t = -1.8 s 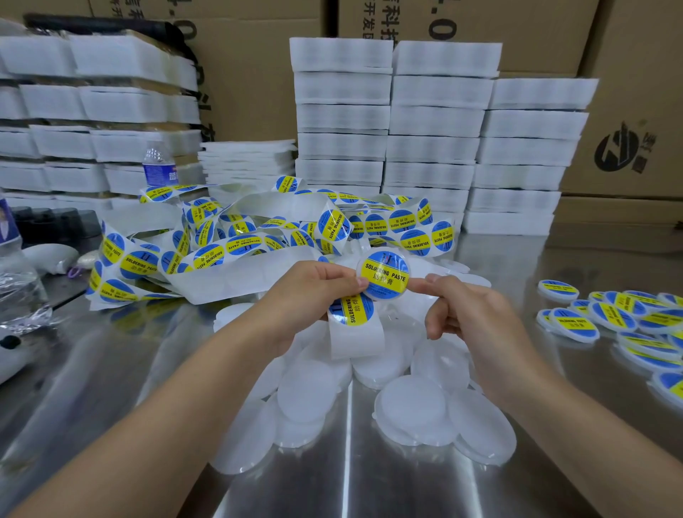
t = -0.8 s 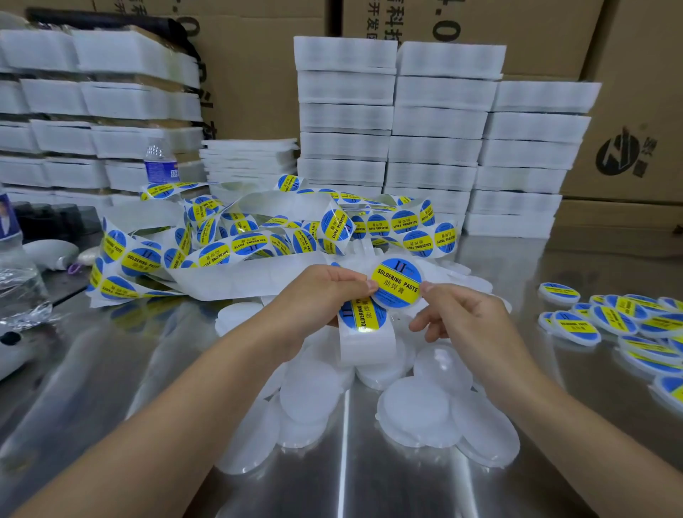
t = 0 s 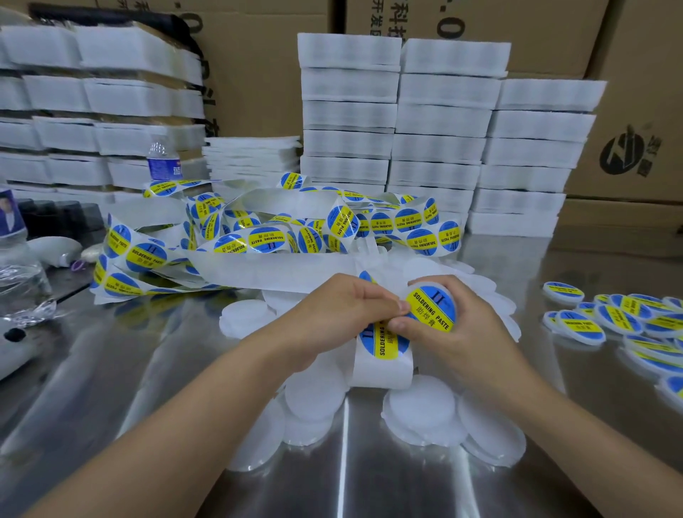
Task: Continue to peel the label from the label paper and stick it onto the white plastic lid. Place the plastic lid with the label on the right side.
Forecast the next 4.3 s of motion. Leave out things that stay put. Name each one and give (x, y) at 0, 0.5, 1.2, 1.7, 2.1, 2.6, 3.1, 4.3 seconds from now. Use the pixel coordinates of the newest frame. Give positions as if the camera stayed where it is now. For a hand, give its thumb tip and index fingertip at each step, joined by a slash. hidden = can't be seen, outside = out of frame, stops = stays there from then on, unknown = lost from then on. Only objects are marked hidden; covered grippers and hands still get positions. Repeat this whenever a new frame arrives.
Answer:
strip of label paper: (383, 347) (388, 344) (388, 347) (383, 341) (396, 309) (389, 295) (389, 327) (396, 351)
white plastic lid with label: (430, 309) (436, 308) (434, 312) (429, 303) (464, 259) (538, 272) (549, 320) (565, 325)
round blue and yellow label: hidden hidden hidden hidden (390, 292) (382, 266) (388, 316) (396, 344)
left hand: (407, 302)/(417, 324) (397, 297)/(416, 314) (414, 316)/(424, 325) (410, 308)/(418, 311) (398, 282)/(417, 266) (385, 287)/(412, 224) (396, 331)/(410, 279) (416, 331)/(428, 284)
right hand: (398, 325)/(406, 287) (421, 291)/(417, 305) (436, 273)/(445, 322) (465, 255)/(435, 320) (468, 249)/(466, 248) (542, 262)/(552, 256) (567, 310)/(586, 308) (402, 323)/(397, 319)

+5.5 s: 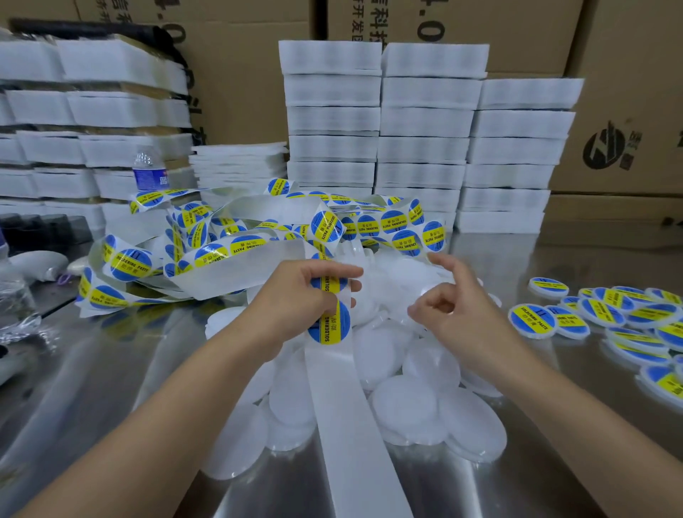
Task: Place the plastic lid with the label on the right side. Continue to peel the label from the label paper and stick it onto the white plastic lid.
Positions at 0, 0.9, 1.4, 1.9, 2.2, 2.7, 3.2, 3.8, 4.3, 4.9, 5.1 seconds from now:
strip of label paper: (330, 329) (342, 347) (348, 347) (348, 342) stops
white plastic lid: (432, 299) (411, 292) (389, 292) (380, 291) (380, 293) (381, 289) (380, 290) stops
round blue and yellow label: hidden hidden (432, 235) (400, 229) (397, 265) (384, 284) (380, 288) (379, 291) stops
round blue and yellow label: (329, 321) (341, 343) (346, 342) (346, 337) (344, 336) stops
left hand: (321, 306)/(362, 274) (350, 308)/(377, 314) (373, 295)/(381, 319) (374, 303)/(373, 310) (374, 301)/(373, 310) (374, 299)/(377, 310) (374, 301)/(377, 312) (370, 303)/(375, 309) (372, 308)/(372, 319) stops
right hand: (407, 304)/(419, 254) (430, 282)/(449, 230) (422, 295)/(428, 233) (427, 285)/(416, 240) (441, 264)/(416, 270) (426, 270)/(402, 284) (420, 272)/(396, 285) (418, 275)/(395, 288) (408, 288)/(395, 302) (403, 307)/(383, 288) (402, 309)/(387, 292)

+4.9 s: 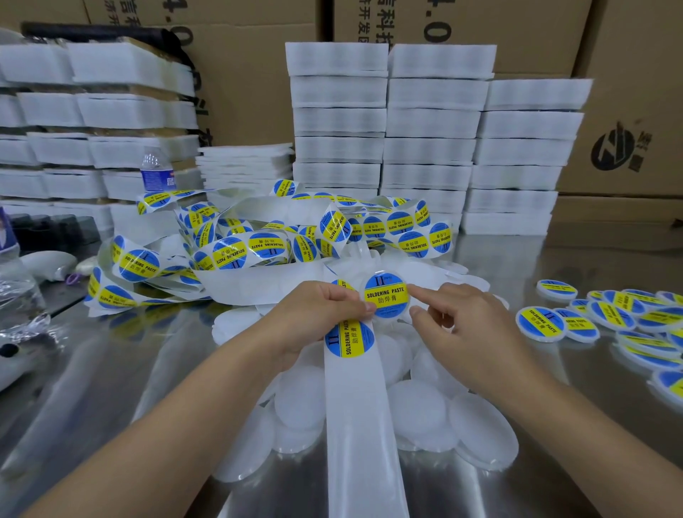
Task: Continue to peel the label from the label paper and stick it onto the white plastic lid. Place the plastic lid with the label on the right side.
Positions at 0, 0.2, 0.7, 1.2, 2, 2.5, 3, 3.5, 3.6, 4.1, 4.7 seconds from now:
strip of label paper: (350, 343) (349, 343) (349, 344) (358, 354) (360, 374) (364, 378) (366, 376) (363, 360) (360, 350) stops
white plastic lid: (384, 295) (385, 295) (386, 294) (410, 303) (418, 316) (419, 325) (420, 326) (416, 317) (410, 305) (410, 305) (532, 296)
round blue and yellow label: (384, 295) (385, 295) (386, 294) (410, 303) (418, 316) (419, 325) (420, 326) (417, 317) (410, 305) (410, 305) (532, 294)
round blue and yellow label: (349, 337) (348, 338) (348, 338) (358, 352) (360, 373) (363, 377) (366, 375) (362, 358) (360, 347) stops
left hand: (378, 306)/(378, 316) (378, 307)/(377, 319) (382, 304)/(384, 314) (394, 315)/(399, 326) (404, 352)/(415, 343) (412, 355)/(408, 358) (417, 347)/(407, 355) (402, 318)/(403, 333) (396, 306)/(395, 323) (399, 302)/(398, 322) (388, 301)/(403, 320)
right hand: (411, 309)/(390, 290) (410, 311)/(394, 293) (404, 312)/(395, 276) (395, 311)/(393, 269) (382, 313)/(409, 322) (412, 295)/(421, 327) (424, 275)/(440, 328) (434, 273)/(429, 319) (415, 277)/(406, 294) (378, 328)/(399, 267) (516, 301)/(548, 280)

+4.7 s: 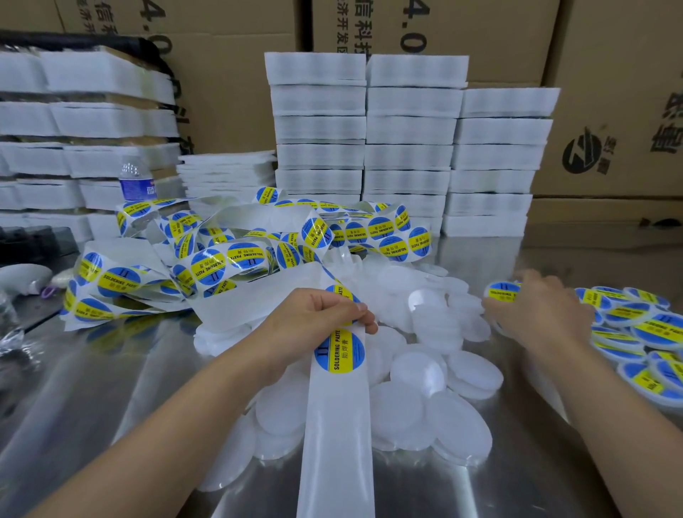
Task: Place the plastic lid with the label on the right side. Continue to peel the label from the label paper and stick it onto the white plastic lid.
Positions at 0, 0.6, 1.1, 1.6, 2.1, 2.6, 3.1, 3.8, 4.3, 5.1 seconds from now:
strip of label paper: (339, 352) (352, 346) (351, 346) (354, 349) (357, 353) (356, 356) (332, 328) (319, 329) (334, 358) (323, 362)
white plastic lid: (505, 296) (521, 303) (542, 313) stops
round blue and yellow label: (505, 294) (521, 302) (542, 312) stops
round blue and yellow label: (339, 350) (351, 342) (351, 343) (354, 346) (357, 352) (356, 357) (342, 361) (394, 264) hidden hidden
left hand: (366, 306)/(380, 323) (369, 319)/(378, 307) (348, 269)/(383, 307) (354, 270)/(385, 280) (349, 311)/(377, 288) (353, 296)/(372, 285) (305, 262)/(299, 231) (298, 278)/(304, 222) (326, 299)/(343, 236) (314, 295)/(351, 297)
right hand: (491, 301)/(521, 280) (503, 303)/(496, 280) (360, 342)/(355, 323) (360, 346)/(352, 324) (363, 334)/(360, 333) (363, 340)/(360, 339) (358, 361)/(357, 361) (417, 277)/(407, 270) (403, 309)/(416, 261) (409, 346)/(385, 259)

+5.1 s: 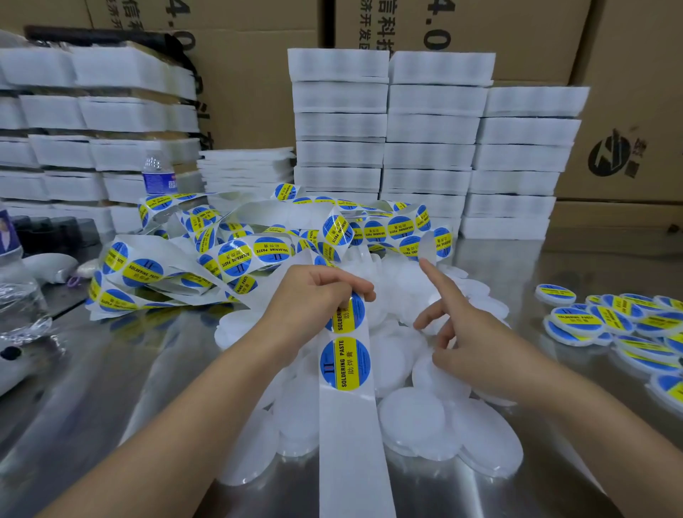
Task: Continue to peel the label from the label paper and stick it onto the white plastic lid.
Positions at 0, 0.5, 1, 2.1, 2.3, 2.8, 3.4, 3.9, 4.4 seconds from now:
strip of label paper: (346, 361) (376, 375) (388, 376) (376, 373) (375, 373) (374, 374) (369, 374) (365, 379) (365, 396)
white plastic lid: (440, 376) (432, 323) (421, 322) (408, 298) (404, 296) (402, 297) (398, 299) (404, 300) (417, 317)
round blue and yellow label: hidden (501, 216) (471, 238) (408, 291) (404, 293) (402, 296) (398, 299) (404, 300) (418, 317)
left hand: (337, 293)/(376, 296) (382, 314)/(402, 318) (403, 332)/(418, 308) (396, 310)/(398, 318) (397, 309)/(400, 319) (400, 309)/(400, 321) (398, 308)/(398, 320) (402, 311)/(399, 326) (417, 339)/(414, 340)
right hand: (432, 348)/(411, 258) (441, 295)/(484, 218) (422, 308)/(457, 241) (463, 254)/(431, 288) (459, 256)/(425, 290) (454, 261)/(417, 291) (453, 263)/(413, 291) (449, 262)/(423, 272) (407, 309)/(390, 292)

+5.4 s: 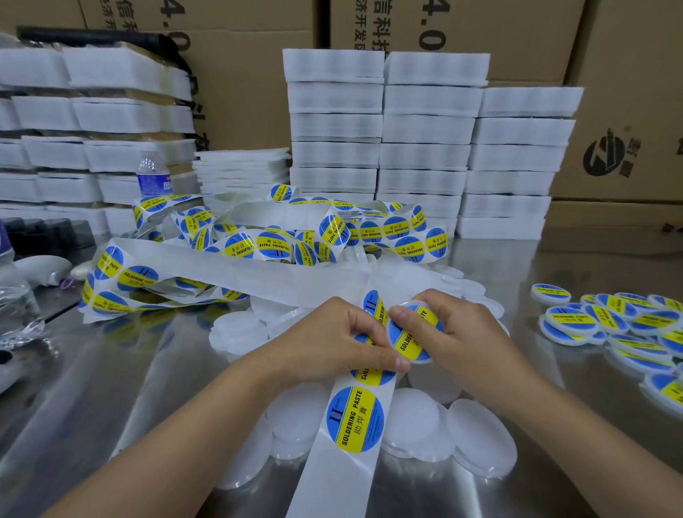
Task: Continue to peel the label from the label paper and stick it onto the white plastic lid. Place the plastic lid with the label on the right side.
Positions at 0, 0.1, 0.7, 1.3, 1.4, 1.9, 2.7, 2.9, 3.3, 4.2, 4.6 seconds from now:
strip of label paper: (357, 408) (358, 408) (357, 408) (359, 405) (360, 405) (364, 390) (372, 384) (375, 378) (370, 381) (367, 363) (366, 363)
white plastic lid: (415, 332) (416, 332) (417, 333) (413, 332) (413, 331) (405, 314) (422, 294) (478, 269) (520, 307) (540, 325) (540, 325)
round blue and yellow label: (415, 332) (416, 332) (417, 333) (413, 332) (413, 331) (405, 314) (422, 294) (478, 269) (520, 306) (540, 324) (540, 324)
left hand: (416, 365)/(402, 366) (417, 363)/(401, 366) (415, 362)/(400, 365) (411, 347)/(395, 363) (408, 343)/(396, 362) (397, 321)/(387, 345) (402, 304)/(407, 321) (391, 306)/(401, 317) (385, 309)/(401, 321) (365, 293)/(383, 298) (375, 296)/(387, 298)
right hand: (394, 306)/(400, 325) (397, 303)/(403, 327) (410, 289)/(425, 333) (414, 290)/(430, 332) (415, 288)/(429, 331) (378, 340)/(393, 269) (398, 313)/(418, 257) (457, 281)/(483, 240) (508, 316)/(532, 293) (369, 370)/(356, 339) (377, 351)/(364, 332)

